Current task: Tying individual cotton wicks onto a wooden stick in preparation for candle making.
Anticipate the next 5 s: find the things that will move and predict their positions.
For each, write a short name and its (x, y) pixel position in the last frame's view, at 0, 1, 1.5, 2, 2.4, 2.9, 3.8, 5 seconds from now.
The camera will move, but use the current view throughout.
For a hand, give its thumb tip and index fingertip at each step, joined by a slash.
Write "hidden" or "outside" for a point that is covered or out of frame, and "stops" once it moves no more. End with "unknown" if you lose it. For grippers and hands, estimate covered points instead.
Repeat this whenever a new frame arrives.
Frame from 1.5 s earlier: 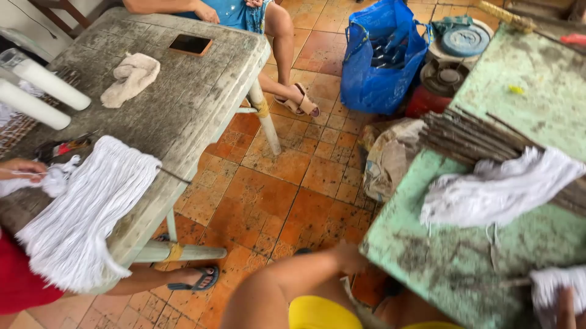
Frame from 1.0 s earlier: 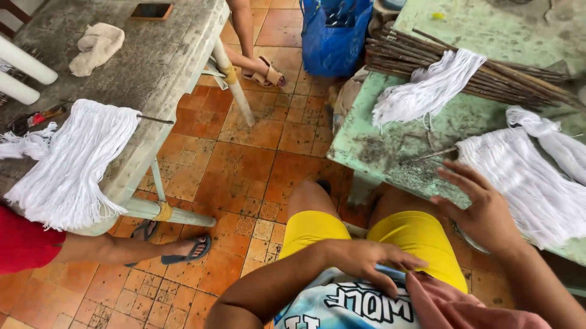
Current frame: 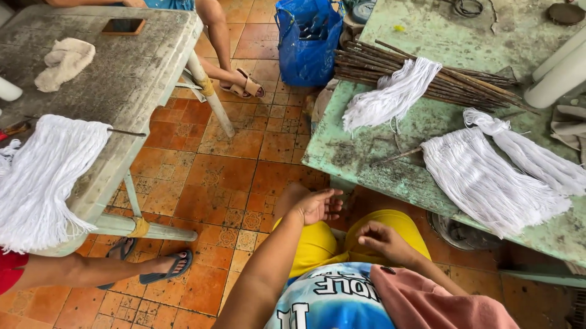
knotted bundle of white wicks: (522, 146) (522, 146) (522, 146) (522, 146) (522, 146) (522, 146) (522, 146) (529, 115)
left hand: (334, 190)/(342, 191) (332, 188)/(340, 189) (331, 188)/(337, 189) (332, 188)/(338, 190) (332, 189)/(339, 190) (332, 189)/(338, 190) (352, 207)/(351, 214) (357, 180)/(363, 186)
right hand: (358, 242)/(358, 239) (368, 221)/(367, 217) (370, 221)/(368, 216) (372, 220)/(370, 215) (372, 219)/(370, 214) (373, 219)/(371, 214) (400, 204)/(400, 199) (534, 120)/(556, 115)

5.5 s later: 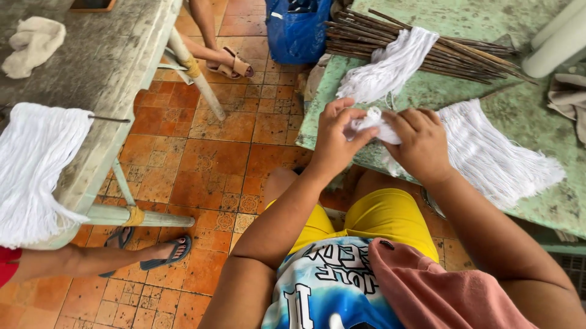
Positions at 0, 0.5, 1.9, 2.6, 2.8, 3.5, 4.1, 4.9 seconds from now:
stick loaded with white wicks: (490, 154) (490, 154) (490, 154) (490, 154) (490, 154) (485, 142) (490, 153) (473, 152)
knotted bundle of white wicks: (383, 133) (376, 129) (323, 127) (334, 125) stops
left hand: (376, 130)/(363, 116) (358, 163)/(359, 164) (344, 122)/(335, 108) (383, 137)/(374, 133) (387, 141)/(377, 139) (398, 161)/(399, 170) (395, 170)/(399, 179) (395, 173)/(396, 179)
right hand: (381, 131)/(383, 114) (381, 134)/(391, 117) (346, 169)/(339, 153) (425, 174)/(439, 150) (420, 173)/(460, 139) (419, 157)/(503, 125) (426, 163)/(512, 124) (463, 66)/(464, 66)

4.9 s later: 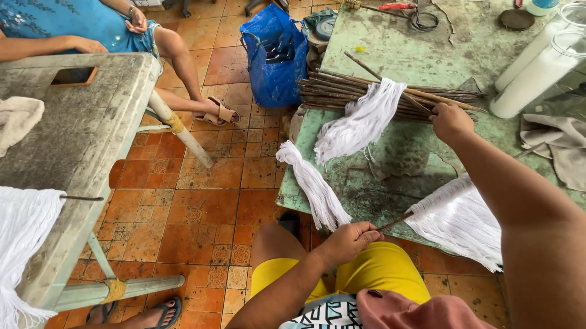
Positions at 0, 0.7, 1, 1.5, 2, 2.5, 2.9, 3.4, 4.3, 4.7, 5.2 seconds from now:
stick loaded with white wicks: (453, 210) (467, 207) (465, 206) (453, 207) (479, 201) (551, 235) outside (563, 224) (565, 207) stops
knotted bundle of white wicks: (311, 183) (311, 183) (311, 183) (311, 183) (311, 183) (311, 183) (311, 183) (311, 183) (398, 212) outside (535, 193)
light brown wooden stick: (412, 99) (425, 110) (432, 117) (423, 90) (433, 99) stops
small bunch of white wicks: hidden hidden (383, 143) (372, 122) (370, 129) stops
left hand: (379, 234)/(381, 237) (378, 234)/(382, 236) (378, 233)/(382, 235) (373, 230)/(377, 234) (386, 234)/(394, 241) (398, 279)/(408, 279) (370, 247)/(385, 230) (280, 203)/(289, 199) (362, 215)/(361, 205) (283, 208)/(283, 203) (290, 219)/(285, 220)

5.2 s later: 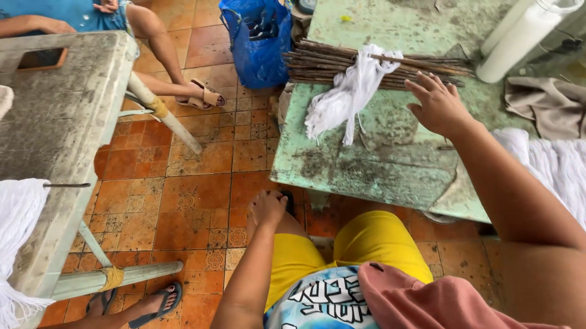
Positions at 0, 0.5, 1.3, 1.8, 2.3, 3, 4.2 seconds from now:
light brown wooden stick: (421, 64) (418, 64) (405, 123) (317, 144) (267, 192) (282, 149) (292, 151)
small bunch of white wicks: (357, 101) (357, 101) (335, 179) (313, 182) (337, 205) (328, 172) hidden
small yellow scrap: (345, 18) (345, 18) (345, 18) (345, 18) (345, 18) (345, 18) (274, 85)
left hand: (285, 197)/(279, 198) (283, 191)/(279, 194) (300, 181)/(295, 157) (336, 210)/(334, 199) (325, 206)/(320, 161) (322, 151)/(334, 151) (334, 156)/(344, 160)
right hand: (410, 107)/(406, 84) (413, 65)/(409, 59) (405, 117)/(401, 113) (320, 193)/(315, 189) (347, 206)/(342, 195) (352, 111)/(348, 92) (277, 76)/(274, 82)

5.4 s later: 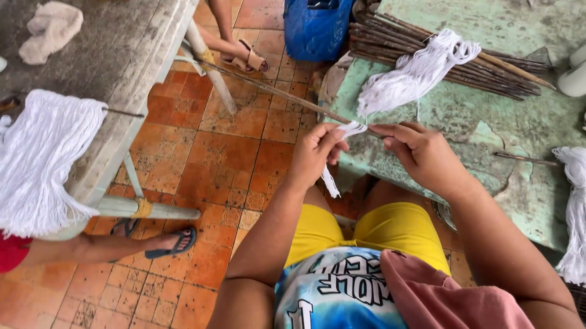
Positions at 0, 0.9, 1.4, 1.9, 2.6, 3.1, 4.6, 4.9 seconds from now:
light brown wooden stick: (316, 108) (288, 104) (304, 94) (347, 92) (324, 95) (319, 96) (315, 68) (313, 54)
small bunch of white wicks: (337, 154) (341, 148) (366, 151) (372, 146) (394, 153) (395, 160) (388, 138) (384, 131)
single white wick: hidden hidden hidden hidden (305, 103) (250, 102) (265, 77) (244, 70)
left hand: (343, 133)/(347, 132) (341, 145)/(350, 149) (368, 150)/(372, 161) (368, 152)/(367, 149) (303, 112)/(303, 107) (246, 82)/(247, 79) (382, 130)/(379, 113) (383, 117)/(380, 109)
right hand: (388, 136)/(373, 126) (388, 143)/(384, 131) (378, 134)/(372, 133) (374, 137)/(378, 141) (403, 136)/(424, 144) (408, 146)/(425, 154) (393, 117)/(399, 118) (390, 104)/(404, 112)

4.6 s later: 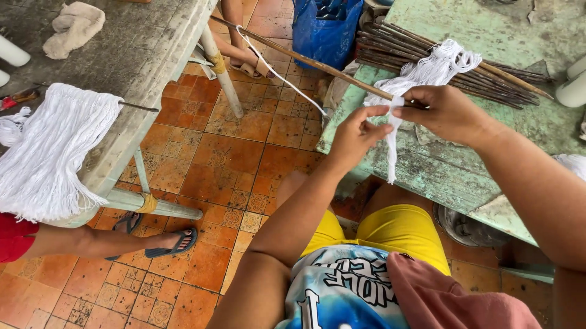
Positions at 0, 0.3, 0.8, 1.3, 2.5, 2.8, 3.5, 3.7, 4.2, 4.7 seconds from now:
light brown wooden stick: (325, 69) (324, 56) (317, 73) (328, 83) (325, 62) (286, 73) (270, 81) (266, 76) (280, 76) (286, 69)
small bunch of white wicks: (393, 137) (389, 130) (381, 135) (392, 146) (389, 128) (345, 129) (328, 136) (333, 134) (357, 135) (355, 130)
single white wick: (277, 75) (259, 68) (256, 85) (249, 59) (255, 68) (211, 83) (202, 96) (202, 90) (204, 60) (218, 89)
single white wick: hidden hidden (355, 116) (273, 107) (265, 73) (220, 88) (211, 98) (212, 94) (218, 69) (228, 89)
single white wick: hidden hidden hidden hidden hidden hidden (284, 114) (263, 109) (224, 74) (245, 86)
left hand: (387, 130)/(384, 114) (388, 116)/(385, 109) (348, 105)/(348, 104) (262, 71)/(263, 72) (372, 128)/(372, 108) (343, 119)/(345, 113) (273, 94)/(277, 94) (240, 86)/(246, 87) (213, 76)/(216, 74) (254, 122)/(253, 115)
right hand: (398, 116)/(404, 118) (395, 104)/(408, 113) (395, 118)/(420, 123) (402, 129)/(435, 128) (394, 107)/(416, 115) (351, 108)/(376, 111) (346, 119)/(363, 123) (350, 118)/(372, 120) (358, 118)/(386, 116) (365, 111)/(386, 114)

